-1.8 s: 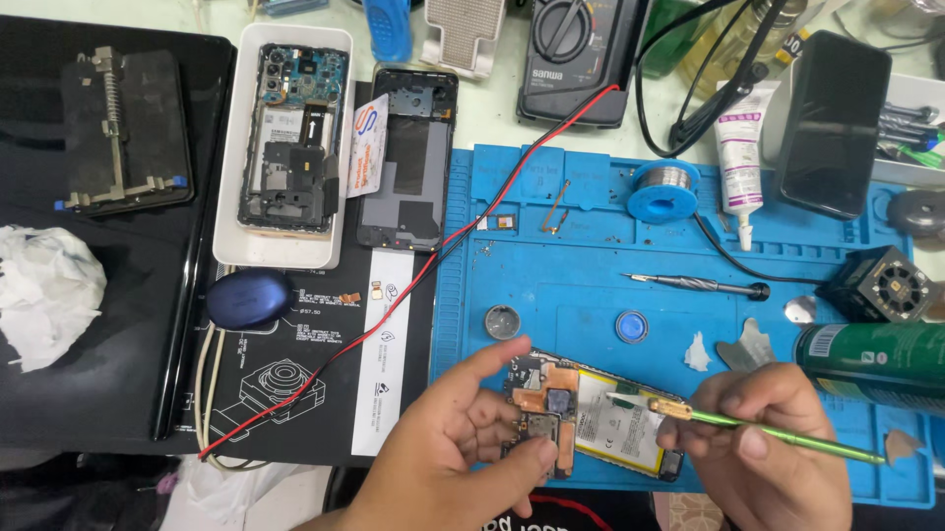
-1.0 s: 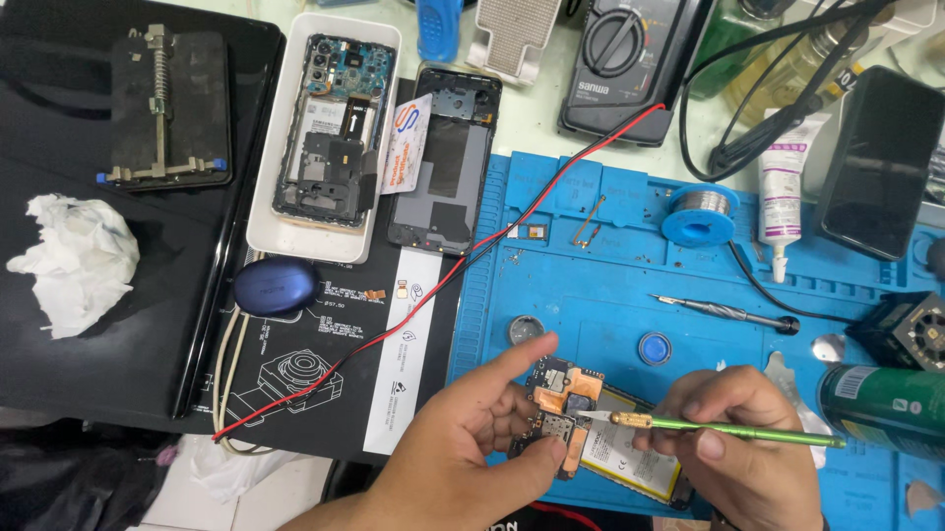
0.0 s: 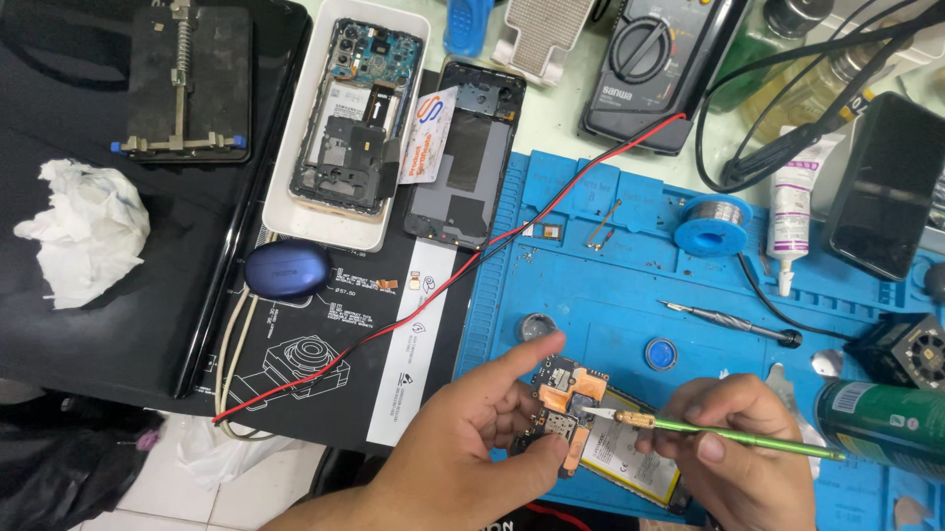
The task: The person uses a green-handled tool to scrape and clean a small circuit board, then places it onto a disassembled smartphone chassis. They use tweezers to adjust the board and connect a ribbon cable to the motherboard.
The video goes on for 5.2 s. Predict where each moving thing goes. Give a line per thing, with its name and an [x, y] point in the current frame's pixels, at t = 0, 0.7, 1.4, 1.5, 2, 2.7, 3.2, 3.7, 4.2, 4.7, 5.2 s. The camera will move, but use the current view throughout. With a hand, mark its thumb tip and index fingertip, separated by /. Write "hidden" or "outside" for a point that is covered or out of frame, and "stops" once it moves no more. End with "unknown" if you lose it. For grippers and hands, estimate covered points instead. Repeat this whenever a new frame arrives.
small circuit board with copper shields: [565, 409] [545, 409] [517, 424] [515, 427] [506, 455] [573, 404] [583, 405] [587, 408] [595, 408] stops
green-handled craft knife: [712, 434] [697, 435] [680, 466] [679, 468] [670, 498] [819, 467] [802, 456] [801, 458] [815, 455] [809, 463] [808, 461]
left hand: [557, 456]/[563, 345] [534, 459]/[541, 348] [506, 475]/[516, 362] [506, 480]/[518, 367] [492, 506]/[511, 395] [561, 463]/[599, 317] [570, 458]/[602, 335] [578, 458]/[607, 338] [589, 459]/[618, 340] stops
right hand: [708, 440]/[702, 418] [691, 440]/[687, 418] [662, 470]/[668, 449] [662, 473]/[668, 450] [664, 499]/[667, 476] [817, 488]/[817, 445] [791, 468]/[791, 427] [787, 471]/[790, 432] [798, 463]/[804, 426] [788, 473]/[794, 432] [788, 469]/[797, 430]

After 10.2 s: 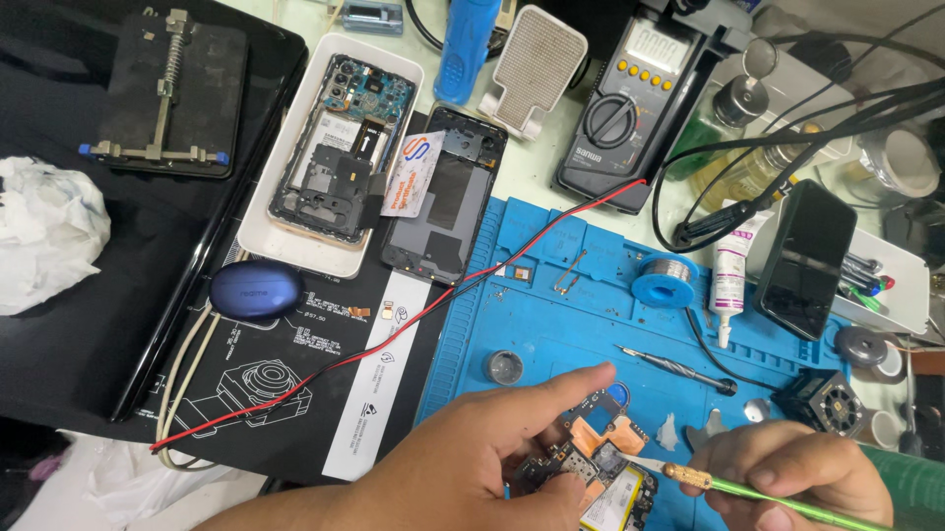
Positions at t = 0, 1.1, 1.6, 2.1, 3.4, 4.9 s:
small circuit board with copper shields: [589, 447] [588, 453] [588, 454] [492, 376] [493, 345] [500, 357]
green-handled craft knife: [774, 503] [771, 504] [773, 505] [814, 487] [688, 428] [639, 473]
left hand: [585, 493]/[610, 387] [581, 501]/[610, 391] [583, 500]/[611, 390] [494, 421]/[493, 323] [490, 371]/[486, 297] [496, 384]/[493, 309]
right hand: [771, 503]/[772, 472] [763, 512]/[769, 478] [765, 513]/[773, 481] [817, 481]/[800, 461] [622, 417]/[640, 402] [587, 453]/[600, 434]

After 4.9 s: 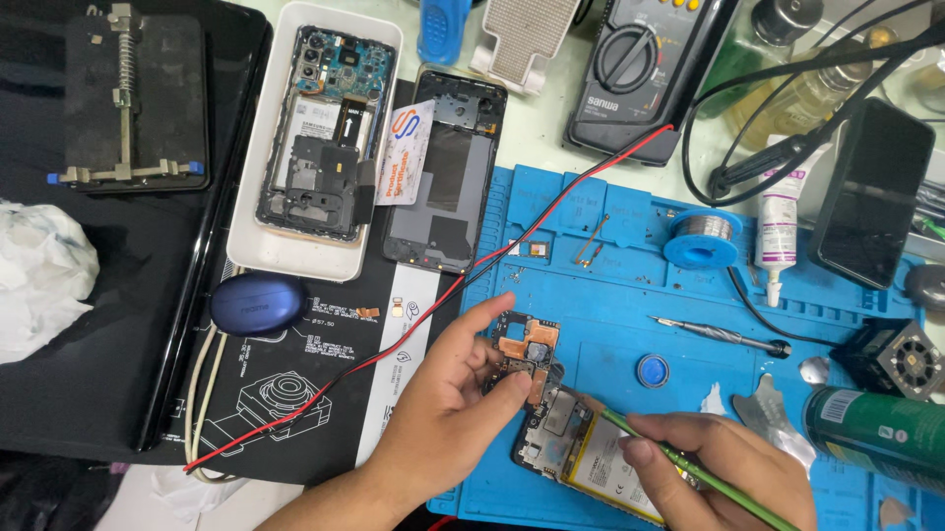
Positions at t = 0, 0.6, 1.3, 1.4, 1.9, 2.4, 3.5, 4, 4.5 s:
small circuit board with copper shields: [524, 355] [525, 355] [525, 356] [525, 356] [511, 346] [484, 350] [621, 460] [618, 465] [618, 468]
green-handled craft knife: [687, 466] [655, 464] [651, 473] [654, 473] [737, 450] [771, 432] [794, 488] [790, 494] [791, 498]
left hand: [522, 386]/[512, 302] [523, 386]/[512, 302] [523, 385]/[512, 304] [523, 385]/[512, 304] [513, 375]/[497, 295] [490, 387]/[458, 297] [614, 518]/[612, 385] [610, 522]/[613, 387] [610, 525]/[613, 392]
right hand: [628, 447]/[641, 425] [615, 442]/[630, 431] [606, 449]/[618, 437] [605, 448]/[616, 436] [699, 431]/[694, 421] [755, 425]/[742, 409] [792, 502]/[796, 475] [779, 505]/[797, 481] [777, 500]/[794, 486]

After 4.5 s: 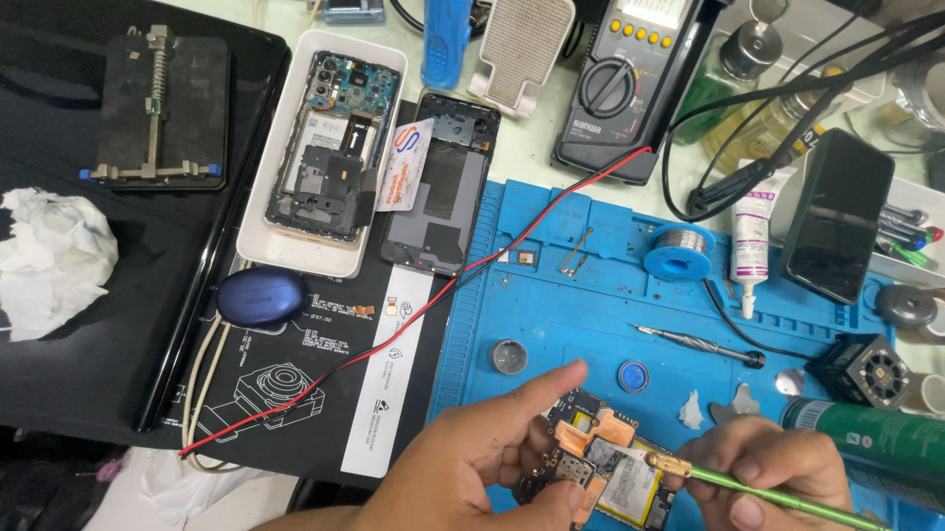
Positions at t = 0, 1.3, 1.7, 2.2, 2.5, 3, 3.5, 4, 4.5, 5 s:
small circuit board with copper shields: [582, 448] [582, 455] [582, 458] [580, 458] [580, 458] [579, 461] [575, 469] stops
green-handled craft knife: [750, 490] [750, 503] [747, 504] [749, 506] [746, 507] [747, 511] stops
left hand: [570, 498]/[581, 380] [570, 503]/[583, 385] [572, 510]/[584, 387] [568, 511]/[582, 387] [568, 509]/[583, 389] [568, 513]/[584, 393] [565, 520]/[582, 395] stops
right hand: [737, 492]/[753, 478] [742, 507]/[754, 487] [735, 510]/[752, 487] [750, 512]/[760, 490] [743, 518]/[754, 492] [747, 520]/[757, 497] [743, 525]/[754, 499] [743, 518]/[755, 498] [746, 526]/[757, 501] [741, 527]/[754, 505]

